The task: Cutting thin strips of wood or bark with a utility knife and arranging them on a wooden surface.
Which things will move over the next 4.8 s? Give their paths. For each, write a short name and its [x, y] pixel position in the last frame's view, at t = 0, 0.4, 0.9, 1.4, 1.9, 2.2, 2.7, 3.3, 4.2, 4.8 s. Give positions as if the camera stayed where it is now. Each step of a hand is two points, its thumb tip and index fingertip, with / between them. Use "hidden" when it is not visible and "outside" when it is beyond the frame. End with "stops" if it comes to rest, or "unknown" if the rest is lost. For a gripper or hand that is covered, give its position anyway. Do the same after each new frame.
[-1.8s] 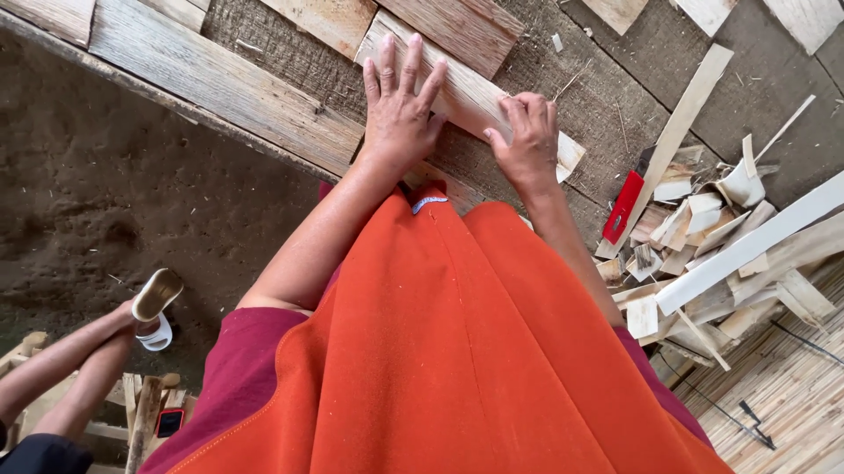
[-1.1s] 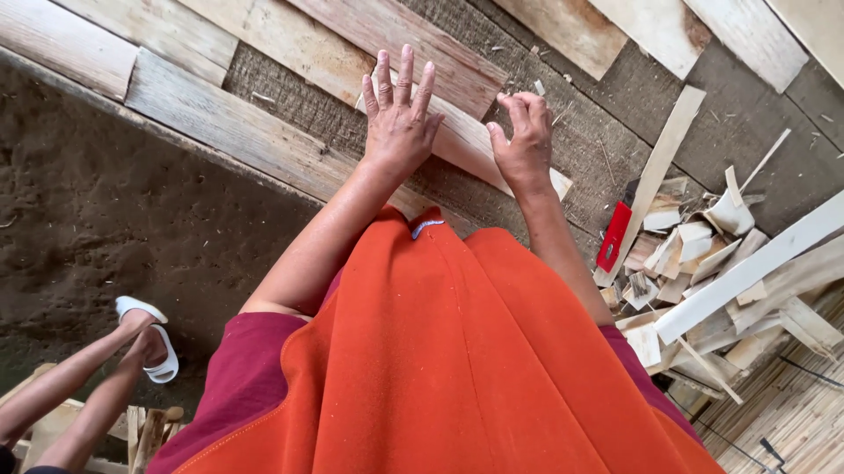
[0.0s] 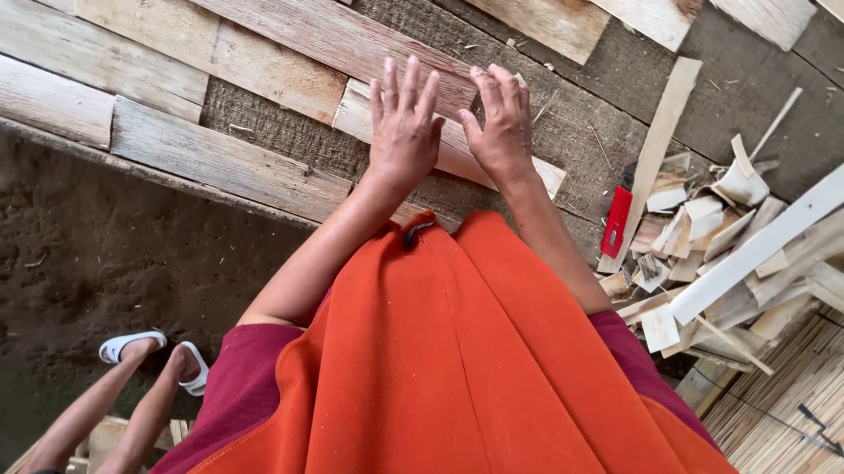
red utility knife: [616, 220] [616, 220] [623, 207] [637, 214] [736, 273] [743, 299] [741, 279] [594, 183] [584, 114] [587, 105]
narrow tan wood strip: [655, 147] [655, 147] [655, 147] [655, 147] [682, 216] [720, 261] [703, 182] [559, 80] [556, 44] [567, 52]
long white wood strip: [762, 242] [762, 242] [762, 242] [762, 242] [762, 242] [740, 267] [733, 191] [504, 97] [464, 45] [479, 52]
left hand: [441, 120]/[432, 70] [492, 197]/[521, 167] [584, 254]/[613, 227] [604, 227]/[611, 207] [676, 245]/[672, 242] [684, 294]/[686, 291] [752, 227]/[719, 196] [578, 165]/[566, 145] [551, 127]/[555, 101] [564, 117]/[570, 92]
right hand: [460, 112]/[475, 69] [518, 178]/[524, 161] [606, 225]/[635, 205] [612, 221]/[643, 222] [718, 269]/[727, 264] [720, 299]/[734, 298] [729, 264]/[739, 262] [581, 176]/[612, 138] [580, 124]/[589, 83] [572, 115]/[593, 67]

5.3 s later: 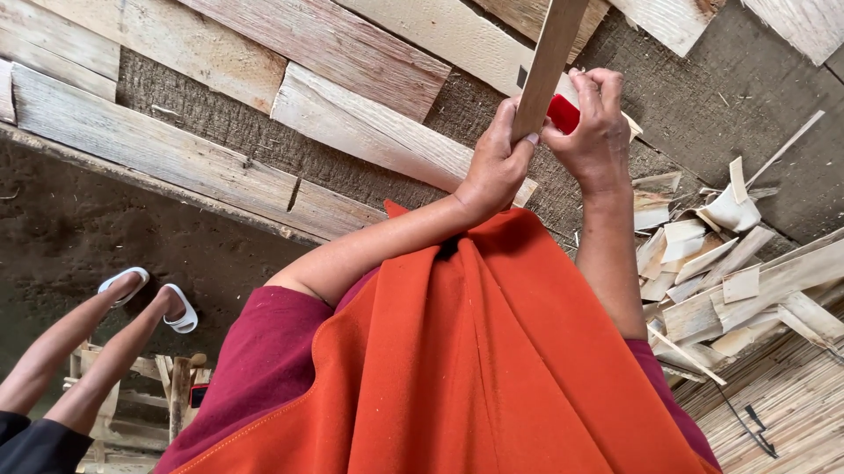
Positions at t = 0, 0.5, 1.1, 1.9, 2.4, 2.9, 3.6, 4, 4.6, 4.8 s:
red utility knife: [563, 113] [561, 111] [615, 100] [654, 297] [590, 89] [588, 81] [483, 165] [497, 178] [574, 211] [573, 213]
pale wood strip with a knot hole: [398, 137] [398, 137] [398, 137] [398, 137] [398, 137] [398, 137] [417, 137] [404, 145] [419, 168] [419, 168]
narrow tan wood strip: [551, 53] [551, 53] [550, 64] [639, 246] stops
long white wood strip: [455, 33] [454, 32] [505, 28] [720, 292] [697, 283] stops
left hand: [530, 138]/[539, 102] [528, 140]/[542, 117] [533, 147]/[542, 121] [602, 260]/[635, 236] [535, 36]/outside [534, 33]/outside [430, 141]/[395, 94] [433, 147]/[400, 99] [457, 230]/[467, 197] [460, 244]/[482, 218]
right hand: [543, 118]/[574, 72] [543, 117]/[573, 77] [589, 106]/[605, 112] [646, 295]/[662, 291] [577, 96]/[594, 74] [572, 74]/[589, 55] [466, 193]/[489, 157] [478, 191]/[499, 179] [555, 220]/[585, 214] [554, 226]/[590, 211]

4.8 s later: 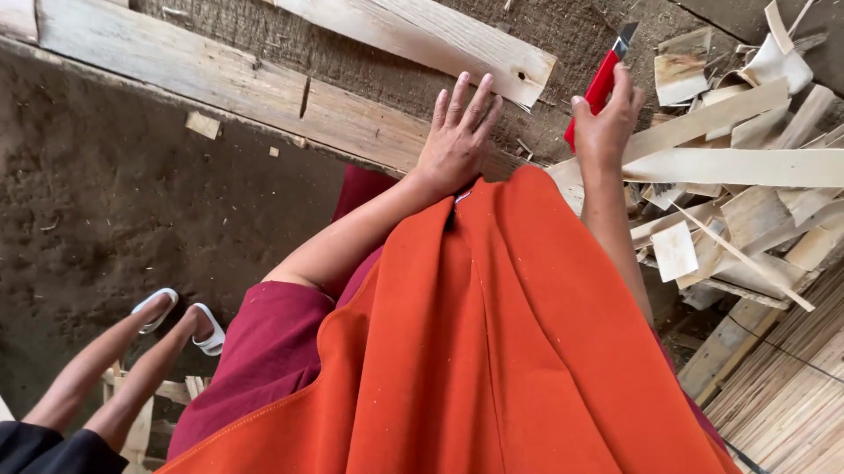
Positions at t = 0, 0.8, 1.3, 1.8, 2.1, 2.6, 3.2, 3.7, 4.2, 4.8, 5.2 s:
long white wood strip: [745, 166] [760, 170] [740, 143] [484, 48] [335, 56] [309, 56] [326, 60] [324, 62] [323, 59] [322, 55] [315, 59]
left hand: [480, 140]/[500, 99] [583, 186]/[623, 165] [682, 178]/[691, 140] [512, 96]/[456, 68] [434, 94]/[379, 65] [402, 94]/[353, 64] [398, 103]/[350, 70] [396, 104]/[347, 73] [398, 104]/[349, 72] [400, 103]/[348, 74] [387, 92]/[325, 75]
right hand: [578, 98]/[615, 68] [640, 173]/[656, 187] [731, 189]/[747, 173] [534, 137]/[557, 97] [457, 144]/[456, 104] [428, 129]/[412, 91] [437, 125]/[442, 87] [491, 110]/[477, 100] [462, 123]/[476, 102] [457, 124]/[479, 102] [468, 124]/[463, 117]

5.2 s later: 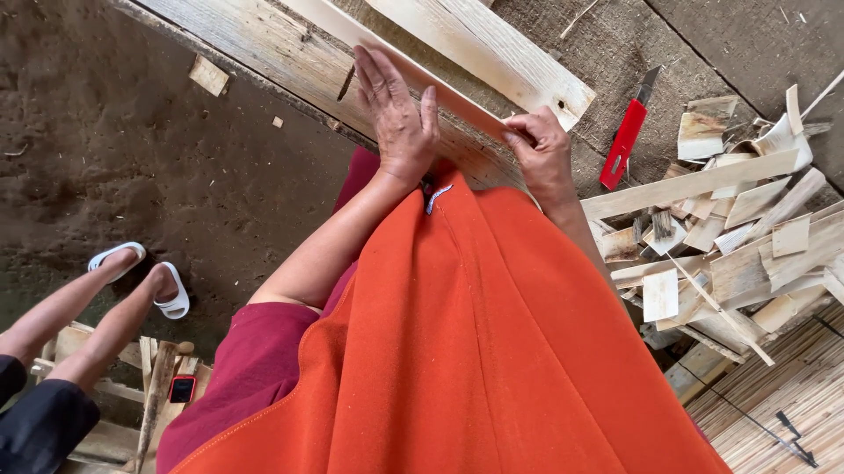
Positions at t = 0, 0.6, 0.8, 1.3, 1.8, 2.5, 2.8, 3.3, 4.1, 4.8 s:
long white wood strip: [363, 36] [473, 45] [519, 54] [723, 171] [704, 172] [692, 176] stops
wide split wood strip with a ragged end: [841, 282] [841, 282] [841, 282] [841, 282] [841, 282] [841, 282] [841, 282] [841, 282] outside outside
left hand: [430, 85]/[374, 53] [509, 90]/[504, 78] [547, 100]/[536, 88] [612, 220]/[631, 204] [610, 234]/[649, 206] [617, 275]/[644, 269] [676, 288]/[717, 278] [747, 256]/[738, 229] [766, 254]/[764, 245] [797, 276]/[817, 265]
right hand: [504, 133]/[501, 125] [548, 148]/[553, 122] [573, 158]/[571, 149] [693, 221]/[726, 209] [675, 266]/[692, 261] [675, 294]/[663, 290] [744, 317]/[770, 318] [798, 284]/[804, 274] outside outside

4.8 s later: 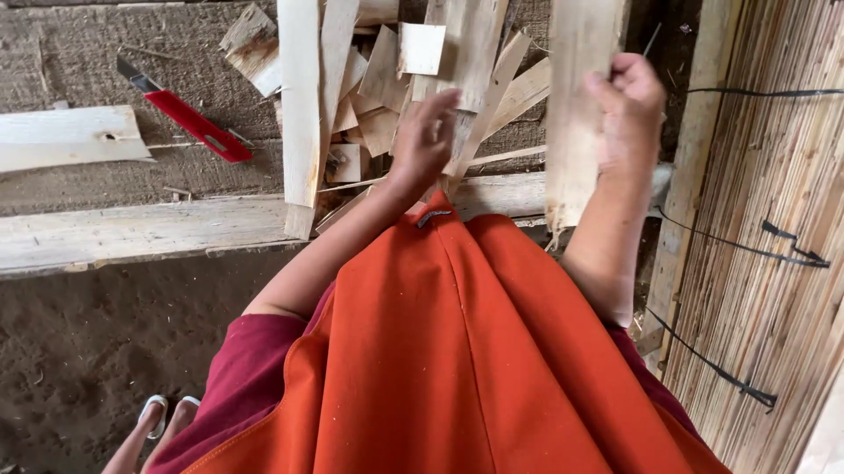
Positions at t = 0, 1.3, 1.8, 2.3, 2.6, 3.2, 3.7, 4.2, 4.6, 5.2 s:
narrow tan wood strip: [331, 79] [331, 79] [384, 38] [397, 60] [422, 56] [412, 111] [406, 148] stops
long white wood strip: [299, 72] [333, 70] [363, 71] [367, 92] [390, 86] [429, 60] outside stops
wide split wood strip with a ragged end: [582, 92] [494, 75] [470, 67] [478, 87] [495, 85] [552, 79] [542, 72] [522, 28] outside outside
thin wood sliver: [508, 154] [508, 154] [508, 154] [448, 196] [456, 188] [505, 179] [601, 103] stops
broad beige wood sheet: [472, 46] [472, 46] [452, 41] [436, 38] [455, 37] [513, 22] outside stops
left hand: [451, 119]/[460, 94] [336, 112]/[314, 99] [365, 129]/[358, 110] [371, 151]/[348, 147] [389, 146]/[390, 112] [430, 125]/[433, 89] [335, 110]/[271, 97] [371, 94]/[347, 58] [348, 20]/outside outside
right hand: [585, 83]/[595, 66] [497, 107]/[511, 115] [470, 108]/[481, 107] [476, 129]/[488, 118] [494, 125]/[505, 122] [556, 101]/[573, 95] [545, 99]/[555, 105] [504, 70]/[508, 64] [405, 24]/[398, 16] outside

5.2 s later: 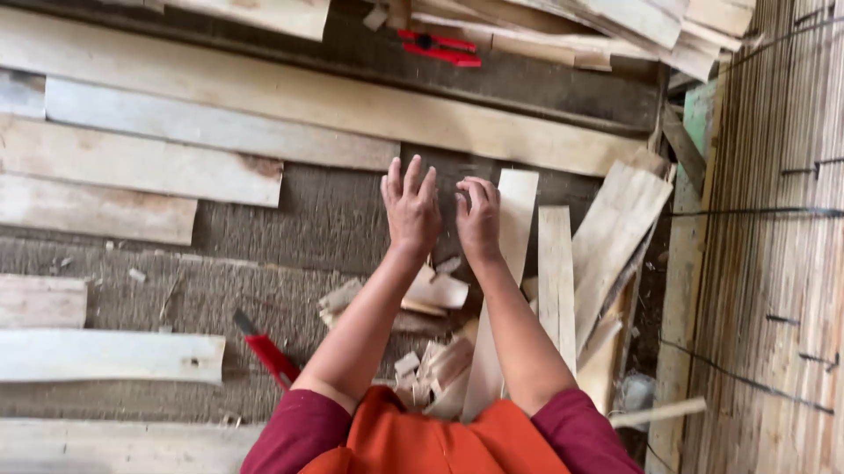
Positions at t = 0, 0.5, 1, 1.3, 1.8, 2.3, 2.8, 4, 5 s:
wide split wood strip with a ragged end: [557, 292] [557, 292] [557, 292] [557, 292] [557, 292] [555, 344] [470, 355] [369, 401] [220, 347]
left hand: [432, 191]/[432, 170] [441, 156]/[428, 139] [433, 144]/[410, 117] [438, 167]/[427, 131] [465, 337]/[474, 318] [483, 383]/[490, 359] [469, 395]/[469, 378] [351, 461]/[338, 461] [162, 391]/[145, 379]
right hand: [457, 195]/[460, 188] [451, 145]/[470, 134] [443, 131]/[470, 125] [445, 133]/[460, 121] [524, 311]/[520, 303] [571, 389]/[574, 383] [510, 428]/[501, 419] [396, 451]/[402, 441] [374, 429]/[378, 427]

